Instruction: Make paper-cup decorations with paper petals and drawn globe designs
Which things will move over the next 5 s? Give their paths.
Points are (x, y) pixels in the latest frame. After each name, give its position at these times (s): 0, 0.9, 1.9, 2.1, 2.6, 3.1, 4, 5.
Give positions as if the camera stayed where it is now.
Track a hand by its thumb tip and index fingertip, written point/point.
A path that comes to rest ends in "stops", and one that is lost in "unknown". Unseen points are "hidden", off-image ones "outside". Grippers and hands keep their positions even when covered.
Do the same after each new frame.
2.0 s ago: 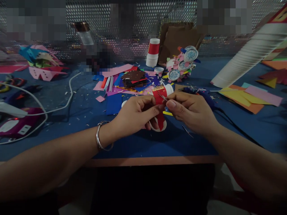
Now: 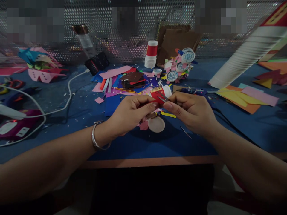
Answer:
dark-handled scissors: (164, 102) (169, 94) (163, 102) (163, 101) (161, 108) (161, 110) (164, 106) (175, 127)
red paper petal strip: (158, 100) (156, 98) (146, 102) (148, 97) (153, 103) (155, 105) (148, 107) (131, 104)
left hand: (166, 105)/(160, 111) (160, 97)/(147, 114) (152, 96)/(151, 90) (152, 107)/(156, 87) (155, 113)/(162, 93) (153, 115)/(166, 98) (155, 114)/(160, 94) (132, 115)/(137, 109)
right hand: (161, 107)/(170, 113) (166, 97)/(173, 109) (159, 104)/(167, 113) (159, 104)/(165, 114) (158, 109)/(164, 119) (157, 112)/(167, 121) (158, 110)/(173, 117) (170, 129)/(173, 123)

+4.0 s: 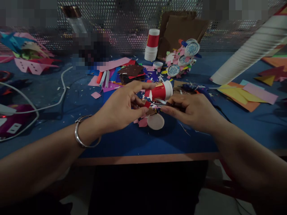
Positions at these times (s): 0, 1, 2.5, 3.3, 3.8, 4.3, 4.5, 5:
dark-handled scissors: (164, 103) (174, 125) (171, 120) stops
blue pen: hidden (186, 106) (200, 123) (180, 135) (179, 137) (179, 137) stops
red paper petal strip: (148, 105) (130, 100) (146, 106) (148, 112) stops
left hand: (155, 112)/(161, 90) (130, 112)/(136, 105) (153, 108)/(146, 104) (153, 119)/(148, 113) stops
right hand: (158, 108)/(173, 114) (169, 126)/(172, 120) (193, 115)/(184, 117) (166, 134)/(164, 131) (164, 134)/(163, 134) (166, 135)/(164, 133) (167, 133)/(164, 133) (165, 134)/(162, 135)

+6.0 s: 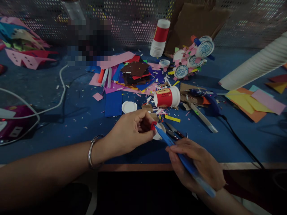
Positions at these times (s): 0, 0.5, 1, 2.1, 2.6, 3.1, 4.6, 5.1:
blue pen: (184, 160) (185, 162) (197, 134) (187, 125) stops
dark blue glue gun: (209, 99) (209, 99) (209, 99) (209, 99) (210, 96) (219, 81) (191, 93) (195, 94)
red paper petal strip: (153, 126) (153, 126) (150, 121) (140, 106) (141, 106) (141, 104) (139, 122) (139, 122)
left hand: (157, 134)/(153, 127) (158, 135)/(153, 127) (155, 131)/(150, 119) (147, 111)/(137, 102) (149, 111)/(138, 101) (148, 110)/(140, 97) (144, 109)/(143, 102) (144, 106)/(146, 103)
right hand: (171, 150)/(168, 150) (173, 152)/(169, 153) (187, 133)/(185, 126) (204, 107)/(206, 105) (200, 104)/(215, 98) (207, 97)/(228, 84) (187, 96)/(202, 88) (187, 98)/(202, 89)

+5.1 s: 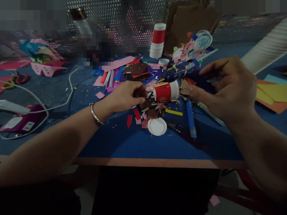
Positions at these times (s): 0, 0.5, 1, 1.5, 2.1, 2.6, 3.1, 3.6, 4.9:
dark blue glue gun: (186, 72) (185, 71) (185, 72) (187, 71) (186, 71) (187, 69) (187, 69) (188, 68) (195, 64)
small brown cardboard piece: (152, 113) (152, 113) (150, 107) (146, 91) (149, 90) (148, 88) (147, 88) (147, 88) (147, 81)
left hand: (143, 101)/(146, 98) (148, 108)/(153, 104) (149, 110)/(149, 109) (144, 92)/(148, 88) (148, 93)/(146, 82) (152, 97)/(147, 82) (151, 98)/(146, 82) (151, 98)/(146, 81) (153, 92)/(143, 74)
right hand: (186, 87)/(200, 76) (183, 88)/(199, 76) (183, 90)/(199, 77) (184, 87)/(201, 76) (185, 89)/(198, 78) (184, 89)/(200, 79) (188, 88)/(200, 81) (190, 88)/(202, 83) (193, 84)/(210, 80)

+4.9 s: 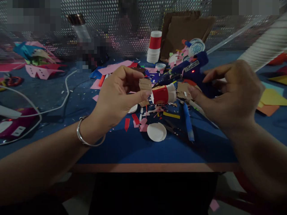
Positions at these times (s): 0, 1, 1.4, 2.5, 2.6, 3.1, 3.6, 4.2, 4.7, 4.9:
dark blue glue gun: (191, 69) (191, 85) (198, 72) (210, 96) (209, 96) (203, 100) stops
red paper petal strip: (135, 119) (135, 119) (135, 119) (135, 119) (135, 119) (135, 119) (135, 118) (139, 109) (143, 101) (143, 101)
small brown cardboard piece: (145, 85) (134, 92) (131, 89) (134, 93) (134, 92) (132, 91) (133, 90) (131, 91) (137, 102) (138, 103)
left hand: (151, 96)/(141, 79) (140, 100)/(130, 85) (141, 99)/(127, 83) (139, 103)/(130, 86) (138, 103)/(129, 86) (137, 100)/(129, 85) (136, 98)/(129, 84) (136, 98)/(130, 83) (144, 108)/(136, 97) (145, 110)/(136, 100)
right hand: (189, 88)/(205, 85) (188, 94)/(198, 89) (196, 87)/(208, 81) (210, 101)/(223, 99) (211, 99)/(221, 97) (146, 119)/(144, 115) (137, 120)/(136, 115) (139, 108)/(147, 107) (138, 98)/(151, 100) (141, 97)/(152, 100)

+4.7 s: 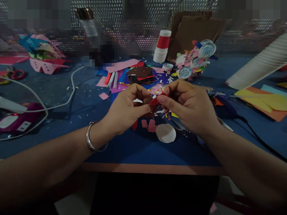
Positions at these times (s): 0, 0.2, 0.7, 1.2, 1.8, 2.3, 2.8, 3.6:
red paper petal strip: (157, 100) (157, 100) (160, 99) (158, 95) (161, 97) (159, 100) (156, 93) (154, 97)
small brown cardboard piece: (148, 101) (149, 103) (151, 102) (152, 105) (153, 105) (152, 109) (150, 105) (149, 102)
left hand: (156, 108)/(147, 96) (157, 110)/(148, 99) (159, 107)/(149, 100) (160, 105)/(148, 100) (156, 98)/(152, 99) (163, 107)/(151, 102) (160, 101)/(149, 97) (161, 111)/(146, 94)
right hand: (152, 97)/(164, 100) (154, 96)/(164, 100) (152, 97)/(166, 100) (152, 101)/(160, 103) (156, 101)/(161, 105) (154, 105)/(158, 110) (154, 105)/(160, 109) (156, 107)/(159, 111)

